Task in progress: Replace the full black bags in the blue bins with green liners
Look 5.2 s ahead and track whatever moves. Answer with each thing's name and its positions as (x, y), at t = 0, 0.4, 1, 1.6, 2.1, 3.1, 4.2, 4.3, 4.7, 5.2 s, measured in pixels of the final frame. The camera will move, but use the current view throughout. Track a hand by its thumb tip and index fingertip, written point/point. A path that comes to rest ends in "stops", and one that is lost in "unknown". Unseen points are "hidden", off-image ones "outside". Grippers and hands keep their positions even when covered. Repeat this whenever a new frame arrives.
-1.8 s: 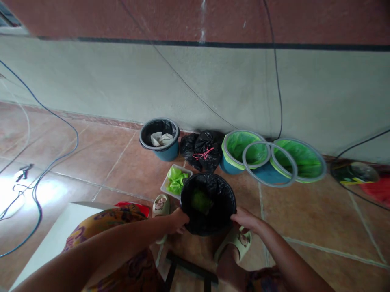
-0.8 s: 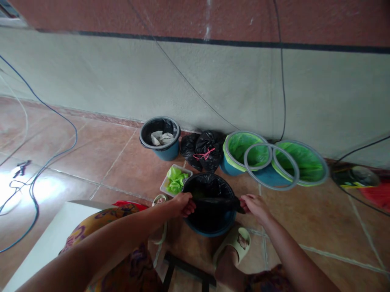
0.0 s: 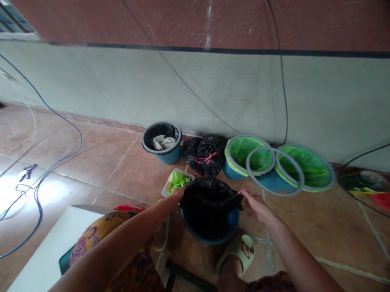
black trash bag with red drawstring: (211, 201) (210, 199) (215, 198) (212, 199) (212, 199) (213, 206) (213, 201) (212, 202) (211, 203) (216, 208)

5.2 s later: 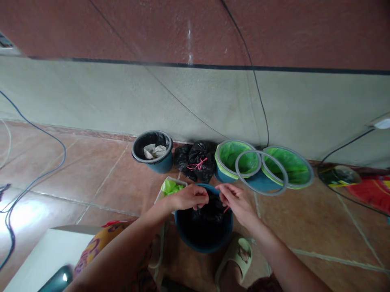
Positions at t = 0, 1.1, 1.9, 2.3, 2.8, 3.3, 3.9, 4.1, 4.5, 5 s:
black trash bag with red drawstring: (208, 215) (207, 211) (205, 214) (205, 215) (205, 215) (207, 221) (204, 218) (205, 220) stops
left hand: (209, 200)/(206, 206) (200, 188)/(203, 194) (206, 191)/(208, 197) (207, 192)/(209, 197) (209, 195)/(210, 202) (218, 215)/(220, 219) (208, 198)/(210, 199) (209, 202)/(213, 205) (209, 200)/(212, 203) (208, 197)/(212, 200)
right hand: (220, 187)/(215, 190) (222, 193)/(220, 193) (219, 196)/(223, 206) (221, 194)/(227, 206) (214, 198)/(221, 211) (213, 191)/(218, 202) (213, 209)/(218, 216) (216, 199)/(211, 199) (209, 199)/(206, 199) (214, 194)/(212, 198)

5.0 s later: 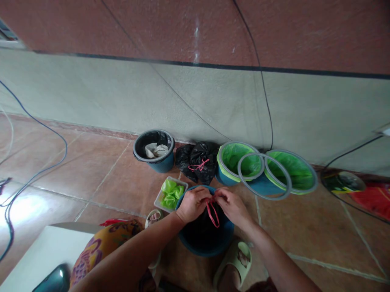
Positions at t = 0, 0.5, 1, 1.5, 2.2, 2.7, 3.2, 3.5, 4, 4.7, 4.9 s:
right hand: (216, 197)/(213, 201) (223, 197)/(229, 208) (220, 197)/(228, 208) (218, 189)/(213, 197) (212, 202)/(213, 208) (214, 202)/(211, 206) (212, 201)/(210, 206) (214, 203)/(212, 208) (219, 206)/(218, 208) (213, 222)/(208, 200) (209, 209)/(206, 202)

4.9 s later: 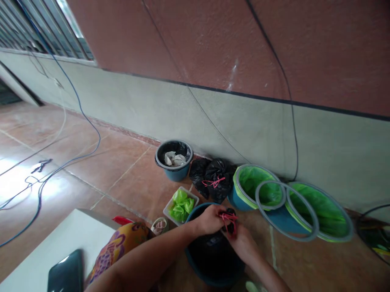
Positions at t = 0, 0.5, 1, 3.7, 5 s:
black trash bag with red drawstring: (218, 244) (228, 187) (212, 163) stops
green plastic bin liner: (182, 205) (182, 205) (182, 205) hidden (225, 247)
left hand: (232, 225)/(229, 225) (212, 189)/(207, 171) (201, 184)/(202, 176) (181, 207)/(183, 202) unknown
right hand: (224, 230)/(221, 222) (237, 170)/(238, 160) (229, 163)/(234, 160) unknown

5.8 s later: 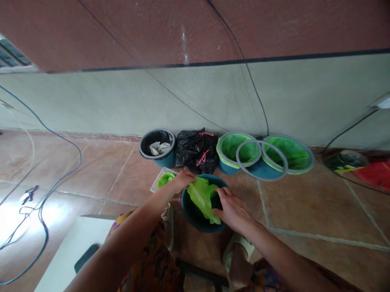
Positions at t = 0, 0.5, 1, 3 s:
green plastic bin liner: (204, 199) (208, 192) (214, 197) (211, 202)
right hand: (215, 211)/(214, 191) (218, 186)/(217, 191) (219, 188)/(215, 187) (234, 200)/(232, 202)

